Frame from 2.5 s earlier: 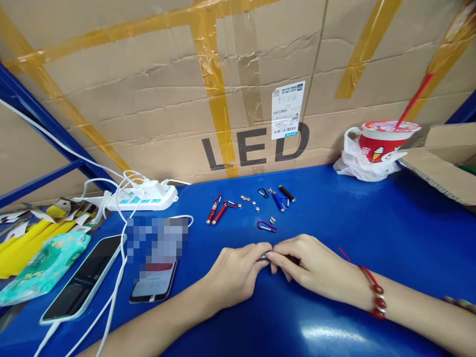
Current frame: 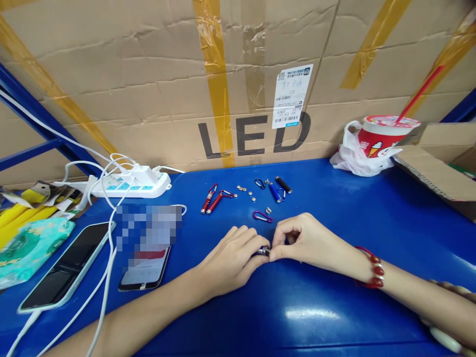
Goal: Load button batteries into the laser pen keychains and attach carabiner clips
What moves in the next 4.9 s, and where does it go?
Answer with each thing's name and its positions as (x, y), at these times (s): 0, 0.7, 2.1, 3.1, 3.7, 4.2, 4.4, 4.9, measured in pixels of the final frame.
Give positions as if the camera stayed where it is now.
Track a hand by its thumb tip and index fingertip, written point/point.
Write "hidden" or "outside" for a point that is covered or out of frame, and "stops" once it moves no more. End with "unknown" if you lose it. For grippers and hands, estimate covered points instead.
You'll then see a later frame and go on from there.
purple laser pen: (262, 251) (263, 252) (253, 243) (260, 245) (257, 241) (254, 235) (255, 238) (256, 245)
left hand: (267, 253)/(266, 254) (261, 250)/(262, 261) (256, 244)/(256, 251) (260, 245)/(268, 246) (259, 242)/(269, 239) (253, 238)/(264, 233) (255, 241)/(266, 238) (258, 247)/(262, 252)
right hand: (265, 253)/(274, 255) (264, 262)/(276, 265) (269, 249)/(263, 246) (266, 244)/(271, 249) (263, 242)/(270, 248) (277, 235)/(266, 236) (277, 238)/(266, 240) (264, 245)/(269, 246)

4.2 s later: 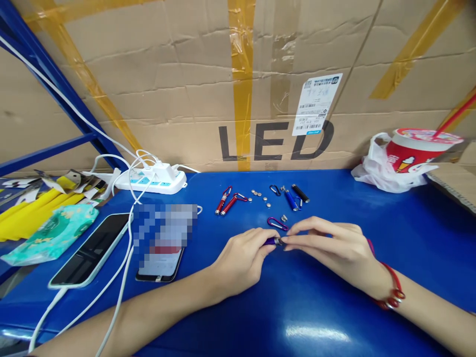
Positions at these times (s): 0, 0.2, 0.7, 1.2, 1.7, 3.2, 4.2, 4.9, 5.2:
purple laser pen: (271, 241) (272, 244) (272, 251) (271, 252) (269, 246) (274, 255) (273, 250) (269, 246) (269, 247)
left hand: (270, 243)/(281, 239) (272, 247)/(282, 245) (273, 254)/(278, 259) (274, 254)/(276, 259) (276, 249)/(284, 250) (276, 257)/(284, 254) (273, 253)/(281, 249) (271, 248)/(281, 245) (271, 250)/(282, 246)
right hand: (297, 243)/(284, 243) (297, 247)/(284, 247) (281, 252)/(286, 254) (282, 250)/(283, 253) (278, 245)/(281, 244) (275, 256)/(289, 280) (278, 255)/(285, 272) (291, 250)/(281, 248) (288, 253)/(282, 249)

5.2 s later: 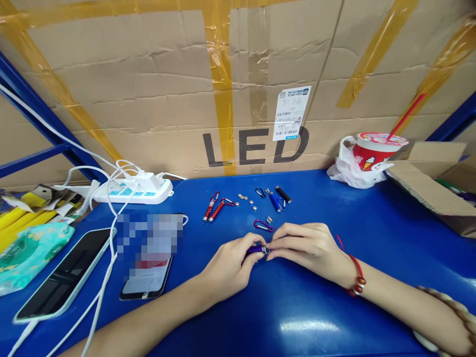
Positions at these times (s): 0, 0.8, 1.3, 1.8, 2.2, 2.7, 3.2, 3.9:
purple laser pen: (256, 250) (264, 262) (266, 263) (267, 257) (267, 253) (265, 251) (267, 254) (266, 261)
left hand: (258, 252)/(268, 248) (265, 264)/(264, 271) (266, 266)/(267, 269) (270, 263)/(270, 255) (269, 258)/(271, 251) (264, 254)/(266, 256) (267, 256)/(264, 258) (267, 260)/(267, 263)
right hand: (272, 254)/(268, 250) (275, 260)/(271, 269) (274, 265)/(275, 275) (275, 261)/(278, 269) (277, 255)/(279, 263) (275, 255)/(277, 261) (275, 256)/(277, 260) (268, 258)/(282, 284)

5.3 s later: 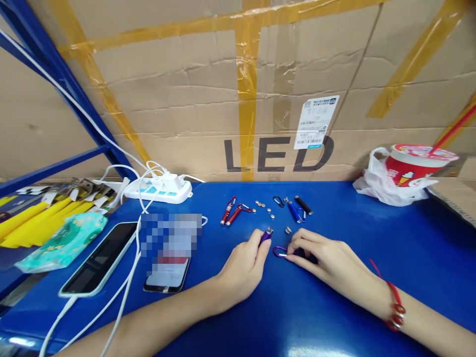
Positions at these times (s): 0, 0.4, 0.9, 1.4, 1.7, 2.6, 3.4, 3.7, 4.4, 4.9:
purple laser pen: (266, 237) (262, 244) (266, 249) (263, 244) (264, 250) (278, 256) (268, 246) (255, 238) (229, 229) (229, 229)
purple carabiner clip: (281, 253) (276, 265) (280, 262) (278, 262) (277, 264) (291, 243) (281, 243) (268, 236) (246, 217) (246, 217)
left hand: (266, 241)/(266, 252) (270, 248)/(264, 252) (274, 253)/(271, 258) (273, 249)/(267, 255) (274, 251)/(270, 257) (280, 262)/(278, 270) (271, 248)/(273, 249) (255, 239)/(256, 231) (286, 270)/(281, 272) (295, 301)/(280, 302)
right hand: (289, 254)/(288, 257) (285, 270)/(282, 271) (285, 269)/(278, 256) (284, 269)/(273, 260) (282, 270)/(275, 263) (300, 249)/(286, 238) (288, 250)/(277, 240) (293, 246)/(282, 237) (310, 226)/(292, 226) (313, 232)/(297, 230)

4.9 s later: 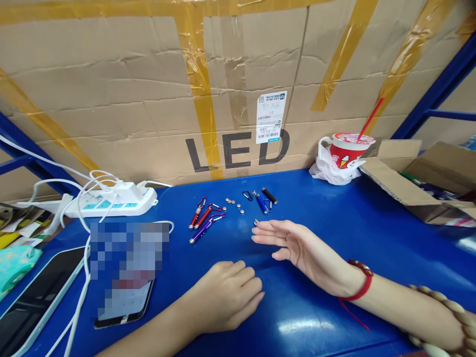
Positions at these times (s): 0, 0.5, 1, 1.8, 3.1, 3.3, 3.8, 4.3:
blue laser pen: (261, 203) (261, 203) (261, 203) (249, 234) (238, 246) stops
silver button battery: (242, 211) (242, 211) (242, 211) (242, 211) hidden hidden (250, 245) (254, 251)
left hand: (263, 292)/(251, 296) (262, 294)/(250, 298) (262, 297)/(249, 298) (240, 249)/(230, 223) (242, 251)/(239, 262) (240, 248)/(239, 261) (239, 245)/(246, 247) (239, 245)/(247, 246)
right hand: (273, 222)/(258, 224) (263, 228)/(256, 215) (264, 219)/(255, 204) (259, 237)/(249, 232) (246, 242)/(235, 221) (248, 240)/(236, 235) (248, 246)/(252, 243) (253, 255)/(252, 252)

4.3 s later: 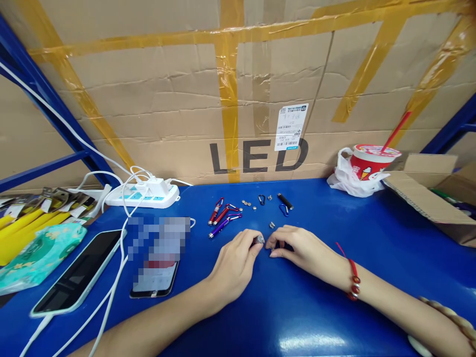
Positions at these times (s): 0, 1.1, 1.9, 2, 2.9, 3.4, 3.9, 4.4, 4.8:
blue laser pen: (257, 241) (258, 243) (244, 235) (244, 234) (253, 245) (251, 246) (252, 240) (253, 242) (256, 245)
silver button battery: (269, 252) (262, 242) hidden hidden hidden hidden hidden hidden hidden
silver button battery: (254, 207) (254, 207) (254, 207) (254, 207) (257, 212) (264, 218) (255, 228) (257, 235) hidden
left hand: (257, 242)/(264, 244) (259, 245)/(266, 251) (246, 236)/(253, 237) (245, 236)/(254, 235) (259, 246)/(261, 253) (259, 243)/(260, 250) (256, 240)/(258, 251) (257, 241)/(260, 249) (261, 246)/(264, 251)
right hand: (269, 253)/(268, 251) (269, 244)/(264, 247) (259, 241)/(253, 230) (254, 246)/(249, 233) (259, 214)/(257, 216) (267, 217)/(263, 219) (259, 231)/(254, 229) (256, 236)/(258, 234) (257, 219)/(249, 214)

